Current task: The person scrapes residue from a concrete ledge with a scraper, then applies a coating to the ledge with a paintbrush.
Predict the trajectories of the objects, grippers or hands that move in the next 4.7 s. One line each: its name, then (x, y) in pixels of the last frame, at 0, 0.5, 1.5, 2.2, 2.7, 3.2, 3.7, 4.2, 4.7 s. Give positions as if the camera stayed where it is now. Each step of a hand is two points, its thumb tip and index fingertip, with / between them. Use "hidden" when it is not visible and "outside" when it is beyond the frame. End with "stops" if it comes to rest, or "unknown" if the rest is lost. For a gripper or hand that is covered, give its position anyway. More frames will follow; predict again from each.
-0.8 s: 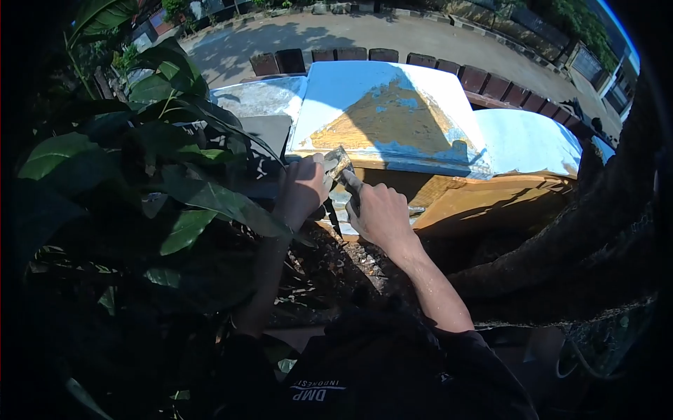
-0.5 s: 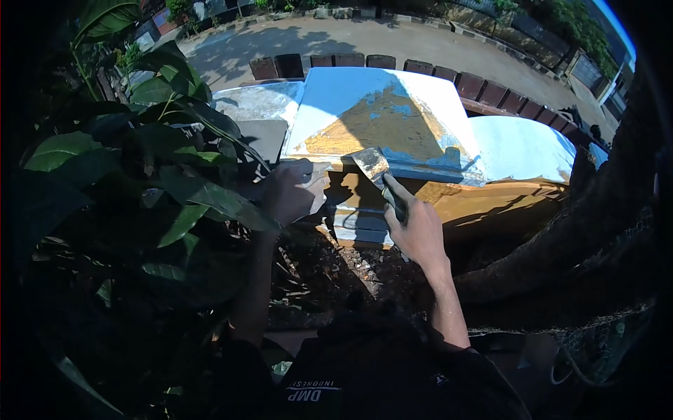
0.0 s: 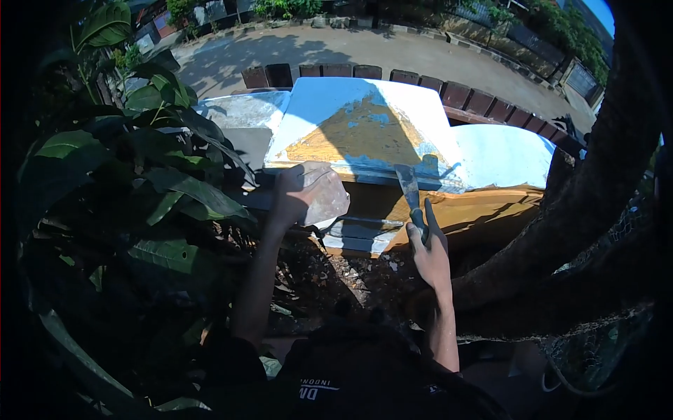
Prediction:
metal scraper with dark handle: (412, 197) (420, 170) (426, 139) (429, 140) (433, 139) (469, 155) (468, 155) (424, 160) (403, 169)
folded gray sandpaper sheet: (324, 195) (385, 185) (403, 146) (404, 146) (406, 147) (433, 148) (436, 148) (406, 169) (342, 167)
left hand: (320, 184)/(320, 173) (371, 162)/(362, 149) (349, 81)/(341, 73) (356, 76)/(348, 59) (357, 95)/(350, 72) (373, 168)/(369, 159) (402, 186)/(409, 153) (394, 170)/(406, 148) (328, 179)/(338, 154)
right hand: (411, 231)/(421, 207) (397, 187)/(406, 177) (423, 154)/(436, 141) (423, 150)/(436, 142) (428, 150)/(441, 142) (451, 152)/(460, 151) (449, 152)/(457, 151) (414, 172)/(417, 163) (402, 192)/(406, 168)

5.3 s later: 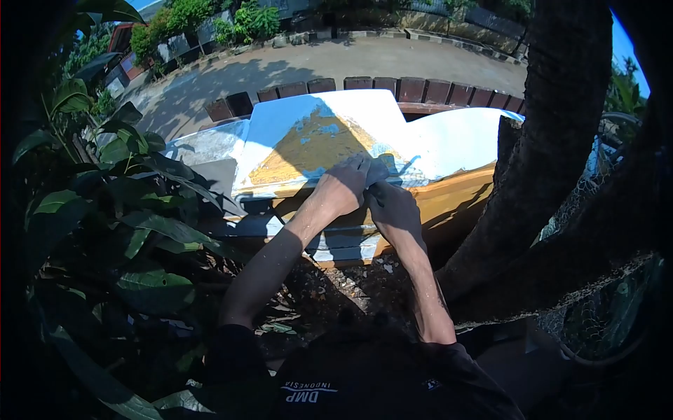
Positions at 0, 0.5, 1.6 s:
metal scraper with dark handle: (383, 173) (361, 152) (334, 131)
folded gray sandpaper sheet: (372, 170) (341, 141) hidden
left hand: (359, 189)/(365, 160) (346, 164)/(348, 148) (326, 142)/(324, 139)
right hand: (373, 192)/(376, 192) (354, 172)/(358, 176) (337, 143)/(342, 145)

